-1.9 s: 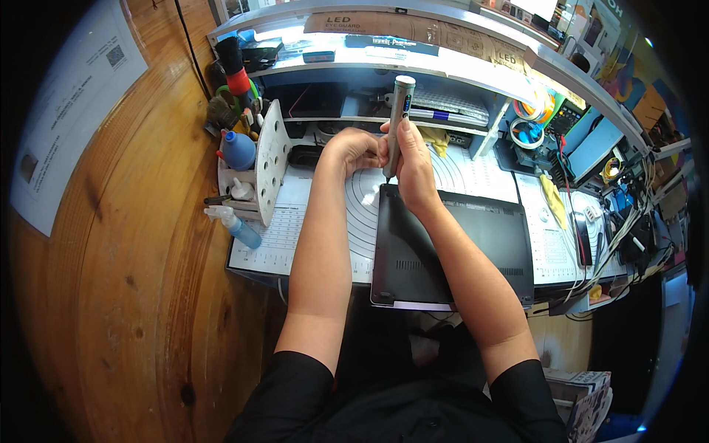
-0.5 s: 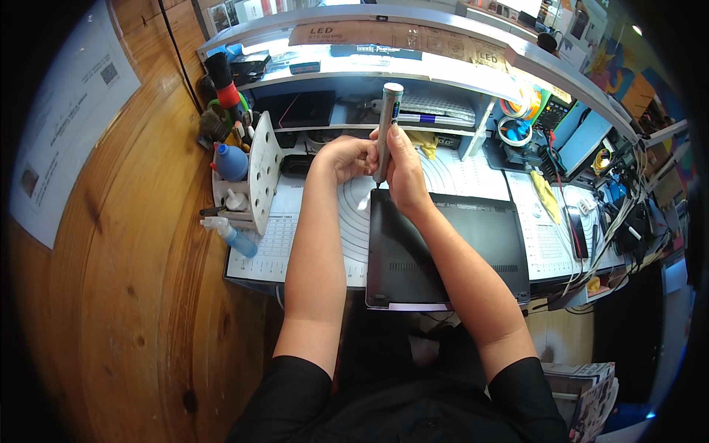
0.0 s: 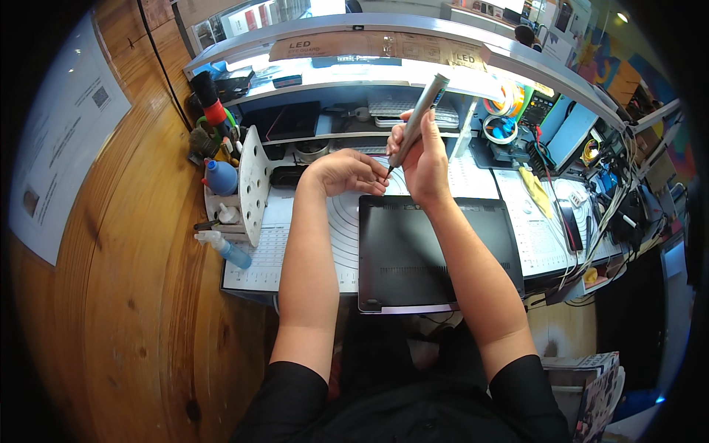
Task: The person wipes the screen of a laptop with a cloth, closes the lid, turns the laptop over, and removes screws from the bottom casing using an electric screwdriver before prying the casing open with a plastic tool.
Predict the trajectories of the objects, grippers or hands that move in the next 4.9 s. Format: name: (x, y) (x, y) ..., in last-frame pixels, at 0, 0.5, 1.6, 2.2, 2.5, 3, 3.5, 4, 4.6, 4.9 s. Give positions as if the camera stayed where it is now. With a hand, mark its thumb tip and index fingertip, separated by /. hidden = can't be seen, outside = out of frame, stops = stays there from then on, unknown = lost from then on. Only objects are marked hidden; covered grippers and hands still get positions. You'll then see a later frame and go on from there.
grey electric screwdriver: (418, 120) (437, 138) (431, 142) (433, 143) (439, 140) (487, 137) (503, 152) (579, 190) (582, 313) (584, 320)
left hand: (379, 172)/(384, 173) (393, 176)/(396, 177) (399, 171)/(401, 178) (401, 178)/(405, 186) (404, 188)/(409, 188) (413, 181)/(415, 184) (401, 170)/(403, 174) (397, 180)/(401, 180) (521, 194)/(524, 194) (518, 196)/(522, 200)
right hand: (431, 114)/(403, 118) (449, 134)/(424, 138) (439, 142)/(416, 146) (441, 141)/(418, 146) (448, 138)/(424, 142) (500, 135)/(473, 133) (512, 152)/(491, 152) (590, 196)/(569, 184) (590, 321)/(577, 305) (591, 327)/(578, 311)

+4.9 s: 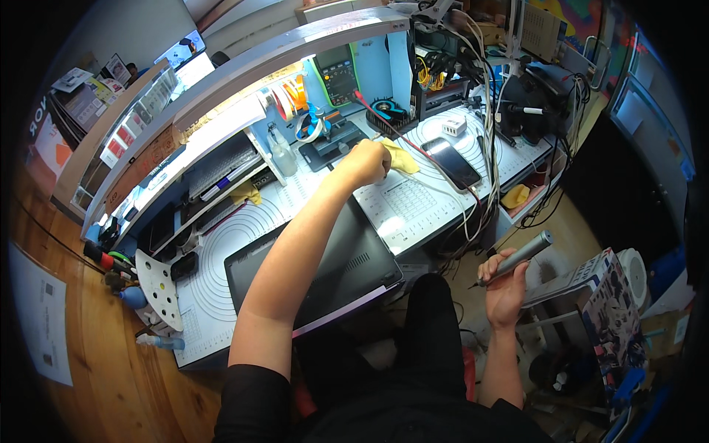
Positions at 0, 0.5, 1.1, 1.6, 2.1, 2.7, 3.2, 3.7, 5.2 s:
grey electric screwdriver: (516, 259) (487, 232) (417, 158) (427, 163) stops
flat metal pry tool: hidden hidden hidden hidden hidden (511, 130) (430, 259) (425, 256) (413, 268)
left hand: (375, 170)/(382, 171) (374, 156)/(375, 153) (226, 292)/(226, 284) (224, 313)/(218, 304) (226, 316)/(220, 306) (221, 312)/(218, 303) (222, 307)/(218, 299) (223, 307)/(219, 300) (389, 282)/(396, 262)
right hand: (529, 264)/(504, 253) (495, 238)/(478, 225) (417, 170)/(422, 160) (485, 10)/(485, 8) (484, 11)/(500, 16) (502, 141)/(500, 142) (412, 265)/(417, 256) (409, 263)/(413, 257) (417, 263)/(412, 261)

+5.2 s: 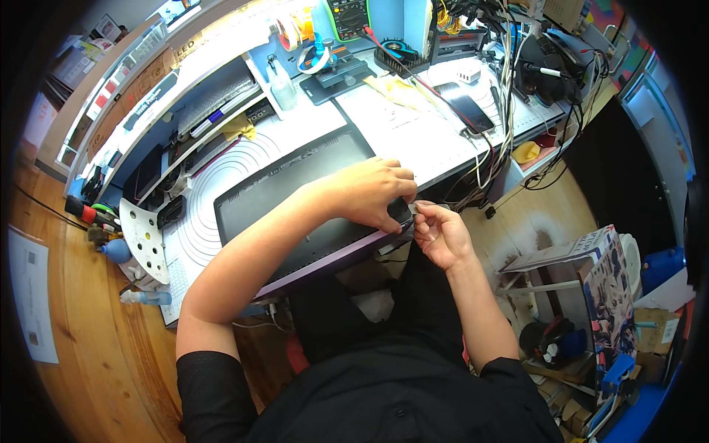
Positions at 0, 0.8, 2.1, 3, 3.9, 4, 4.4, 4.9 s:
flat metal pry tool: (419, 212) (440, 216) (411, 258) (413, 254) (405, 259) (404, 259) (511, 185) (485, 177)
left hand: (394, 223)/(403, 202) (399, 223)/(419, 199) (420, 205)/(415, 214) (422, 210)/(418, 213) (416, 211)/(412, 217) stops
right hand: (424, 206)/(418, 203) (426, 211)/(425, 207) (392, 252)/(391, 236) (393, 240)/(393, 230) (388, 245)/(389, 235) (387, 246)/(389, 236) (500, 170)/(498, 163) (474, 168)/(479, 159)

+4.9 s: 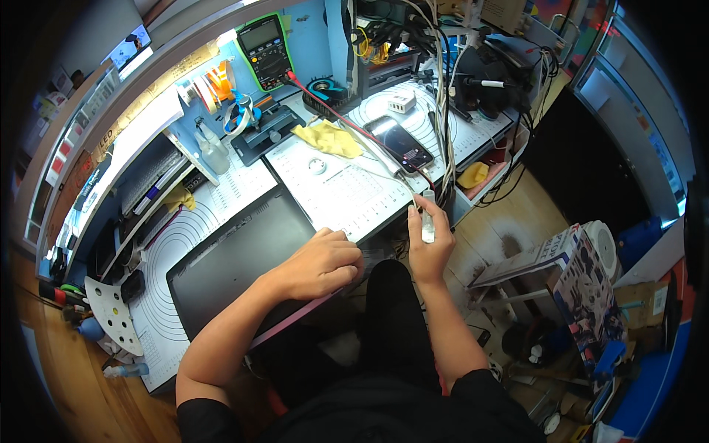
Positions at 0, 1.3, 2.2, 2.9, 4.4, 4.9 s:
flat metal pry tool: (428, 217) (351, 318) (345, 322) (322, 336) (293, 335) (246, 367)
black laptop bottom cover: (255, 264) (247, 275) (250, 274) (253, 272) (241, 264) (241, 259)
left hand: (352, 273)/(351, 276) (358, 250)/(362, 257) (364, 259)/(370, 253) (357, 281)/(367, 270) (339, 274)/(354, 259) (340, 265)/(357, 254)
right hand: (415, 209)/(420, 199) (337, 311)/(334, 295) (330, 314)/(323, 299) (308, 330)/(298, 315) (296, 341)/(289, 329) (237, 364)/(241, 365)

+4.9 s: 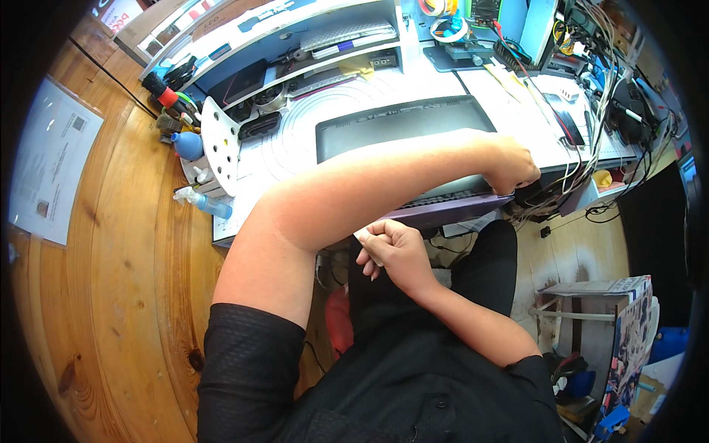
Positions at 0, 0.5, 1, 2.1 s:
flat metal pry tool: (368, 243) (358, 245) (527, 180) hidden
black laptop bottom cover: (409, 142) (411, 129) (410, 97) (445, 45)
left hand: (501, 185)/(516, 183) (504, 176)/(521, 176) (504, 105)/(519, 98) (564, 29)/(570, 8)
right hand: (363, 234)/(362, 239) (358, 241)/(357, 245) (528, 183)/(529, 178) (528, 87)/(522, 82)

